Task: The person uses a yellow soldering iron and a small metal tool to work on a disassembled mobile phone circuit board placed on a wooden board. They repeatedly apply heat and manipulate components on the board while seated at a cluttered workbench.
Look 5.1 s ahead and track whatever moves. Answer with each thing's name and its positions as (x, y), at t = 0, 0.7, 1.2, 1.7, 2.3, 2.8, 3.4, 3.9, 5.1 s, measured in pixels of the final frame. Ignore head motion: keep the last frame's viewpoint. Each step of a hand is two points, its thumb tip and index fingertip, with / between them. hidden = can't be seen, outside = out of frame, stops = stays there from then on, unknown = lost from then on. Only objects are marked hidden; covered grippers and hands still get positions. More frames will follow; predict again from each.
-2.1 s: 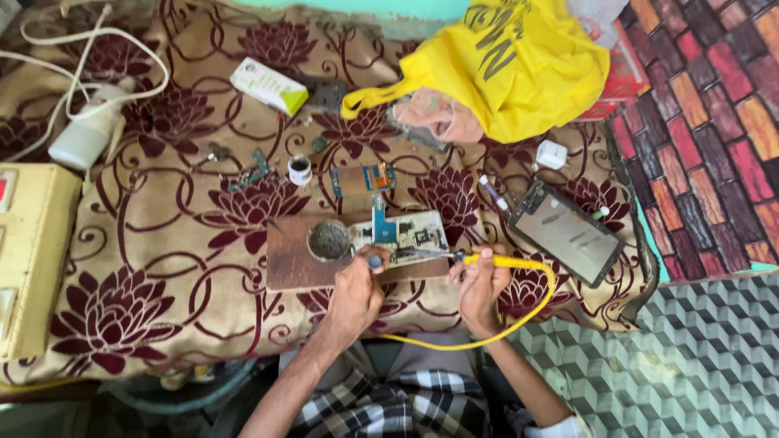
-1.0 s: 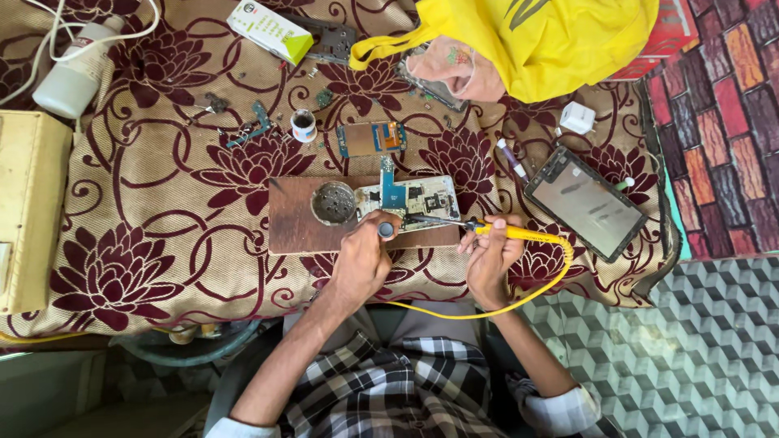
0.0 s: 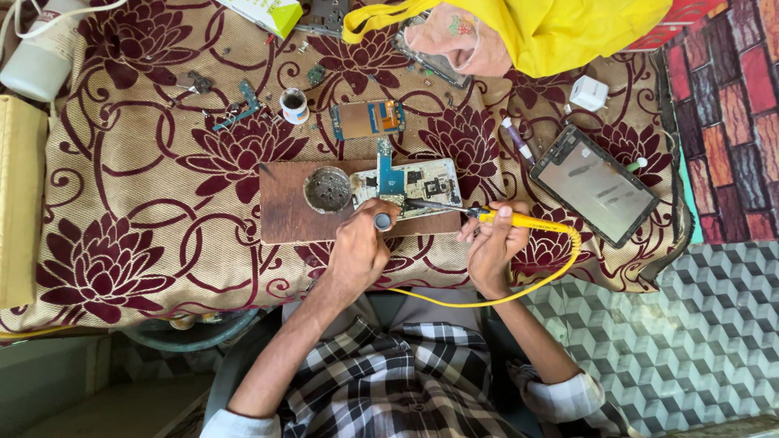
yellow soldering iron: (491, 217) (496, 214) (500, 212) (408, 217) (388, 221) (393, 226) (395, 222) (407, 219) (396, 226)
small orange and grey screwdriver: (383, 220) (381, 221) (296, 223) (244, 209) (253, 193) (261, 194) (267, 192) (267, 191) (275, 189)
left hand: (371, 229)/(382, 216) (370, 233)/(383, 220) (300, 215)/(308, 210) (244, 210)/(252, 197) (263, 200)/(267, 190) (270, 199)/(273, 189) (275, 201)/(276, 189) (274, 199)/(277, 186) (288, 215)/(285, 189)
right hand: (509, 210)/(494, 209) (511, 216)/(499, 206) (508, 211)/(509, 202) (395, 215)/(403, 207) (378, 216)/(384, 211) (386, 218)/(390, 216) (387, 213)/(389, 216) (398, 213)/(400, 212) (382, 227)/(392, 218)

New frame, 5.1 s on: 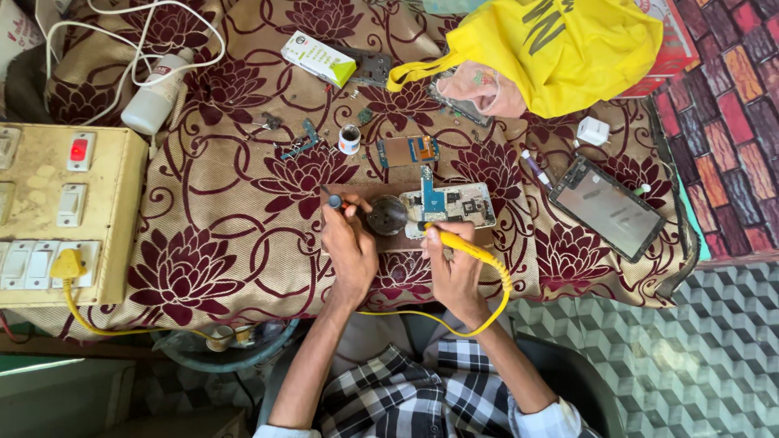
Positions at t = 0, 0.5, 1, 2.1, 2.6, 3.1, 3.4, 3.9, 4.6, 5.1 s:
yellow soldering iron: (443, 236) (435, 241) (438, 235) (550, 231) (564, 238) (553, 243) (551, 243) (544, 242) (544, 244) (545, 251)
small orange and grey screwdriver: (343, 203) (320, 215) (318, 215) (376, 258) (465, 275) (487, 271) (477, 266) (443, 286) (448, 282) (458, 293)
white opened phone body: (448, 208) (448, 208) (448, 208) (448, 208) (448, 208) (453, 218) (449, 217) (460, 229) (471, 223) (475, 222)
blue phone circuit board: (432, 200) (432, 200) (432, 200) (432, 200) (432, 200) (440, 207) (435, 207) (446, 218) (456, 216) (459, 212)
left hand: (351, 226)/(352, 202) (323, 216)/(328, 207) (321, 218)/(327, 215) (389, 242)/(393, 233) (475, 268)/(481, 257) (481, 271)/(492, 263) (466, 268)/(483, 256) (442, 273)/(451, 267) (445, 281)/(459, 266) (468, 287)/(481, 280)
right hand: (431, 236)/(439, 230) (425, 233)/(425, 231) (430, 231)/(434, 230) (559, 232)/(557, 225) (574, 238)/(567, 231) (559, 244)/(556, 239) (557, 242)/(552, 236) (553, 245)/(546, 236) (550, 244)/(542, 235) (539, 250)/(548, 238)

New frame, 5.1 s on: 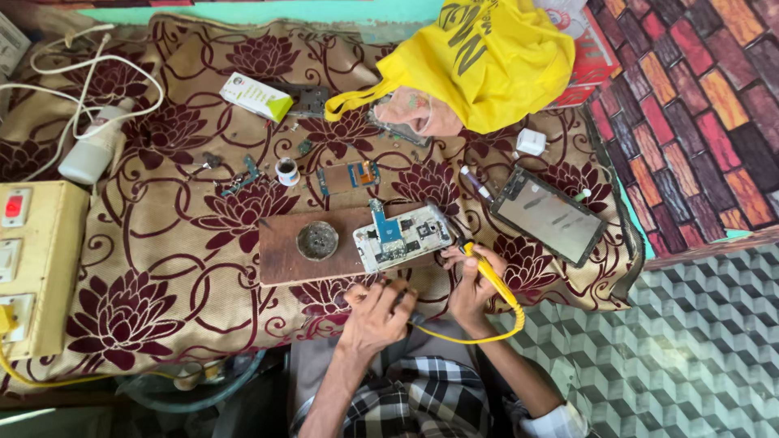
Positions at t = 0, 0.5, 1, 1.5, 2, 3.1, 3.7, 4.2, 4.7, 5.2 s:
yellow soldering iron: (477, 260) (476, 264) (483, 257) (462, 268) stops
small orange and grey screwdriver: (392, 310) (380, 300) (346, 272) (349, 271) (350, 282) (350, 248) (364, 266) (346, 259) stops
white opened phone body: (403, 238) (401, 240) (390, 247) (379, 248) (378, 248) (378, 242) stops
blue phone circuit board: (387, 230) (385, 232) (375, 237) (367, 237) (367, 237) (376, 231) (373, 228) stops
left hand: (404, 303)/(411, 295) (393, 302)/(398, 292) (334, 310)/(365, 284) (354, 291)/(363, 277) (355, 293)/(360, 287) (352, 247)/(356, 240) (360, 273)/(369, 259) (345, 260)/(350, 253) (350, 263)/(356, 251) (349, 265)/(357, 250)
right hand: (471, 260)/(479, 247) (469, 268)/(478, 254) (477, 264)/(484, 253) (454, 274)/(465, 260) (458, 271)/(467, 258) (484, 266)/(471, 260) (474, 264)/(465, 262) (475, 266)/(468, 261) (476, 268)/(468, 267) (477, 265)/(466, 258)

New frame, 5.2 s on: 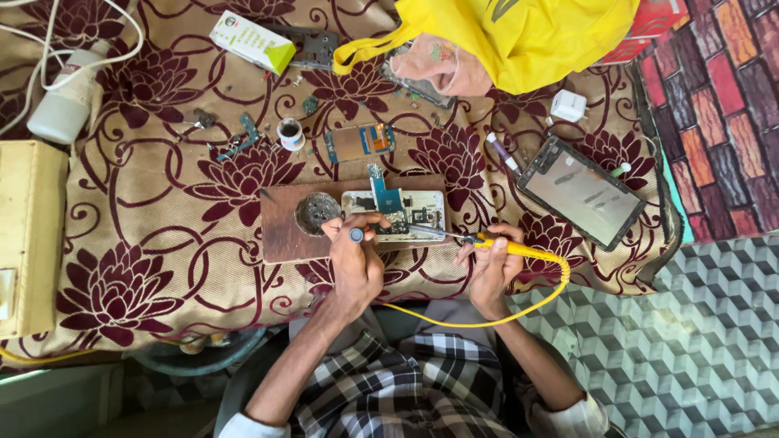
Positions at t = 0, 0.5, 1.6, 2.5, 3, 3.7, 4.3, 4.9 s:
yellow soldering iron: (489, 243) (483, 250) (490, 243) (494, 242) (494, 241) (495, 237) (505, 263) (466, 356)
small orange and grey screwdriver: (363, 234) (375, 242) (381, 242) (369, 239) (371, 241) (346, 265) (287, 232) (347, 251)
round metal tin: (318, 214) (318, 214) (318, 214) (318, 214) (318, 214) (318, 214) (321, 217) (371, 258)
left hand: (362, 241)/(372, 226) (369, 249)/(383, 229) (376, 252)/(393, 217) (371, 240)/(382, 227) (376, 237)/(385, 228) (357, 261)/(357, 247) (347, 247)/(269, 216) (386, 281)/(348, 240)
right hand: (504, 243)/(490, 234) (491, 249)/(483, 242) (506, 241)/(493, 234) (512, 240)/(508, 227) (512, 240)/(507, 227) (512, 240)/(502, 229) (515, 261)/(514, 248) (455, 355)/(481, 339)

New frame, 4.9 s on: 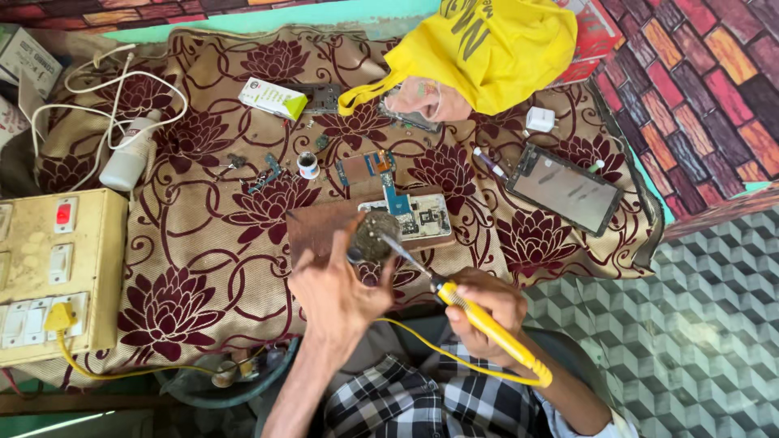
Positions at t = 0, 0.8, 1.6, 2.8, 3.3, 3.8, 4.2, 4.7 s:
yellow soldering iron: (460, 304) (521, 323) (521, 306) (579, 233) (539, 208) (511, 217) (504, 223) (494, 218)
small orange and grey screwdriver: (354, 227) (417, 326) hidden (315, 224) (306, 219) (320, 215) (361, 214) (363, 214)
round metal tin: (375, 236) (408, 251) (413, 245) (334, 219) stops
left hand: (388, 253)/(355, 217) (386, 269)/(398, 243) (390, 266)/(407, 245) (356, 230)/(311, 210) (331, 208)/(293, 193) (328, 205)/(291, 203) (366, 219)/(351, 196) (367, 216)/(349, 193)
right hand: (451, 305)/(470, 287) (513, 314)/(517, 305) (509, 293)/(522, 294) (613, 254)/(586, 226) (532, 206)/(538, 196) (506, 218)/(508, 207) (506, 221)/(499, 215) (498, 212)/(486, 211)

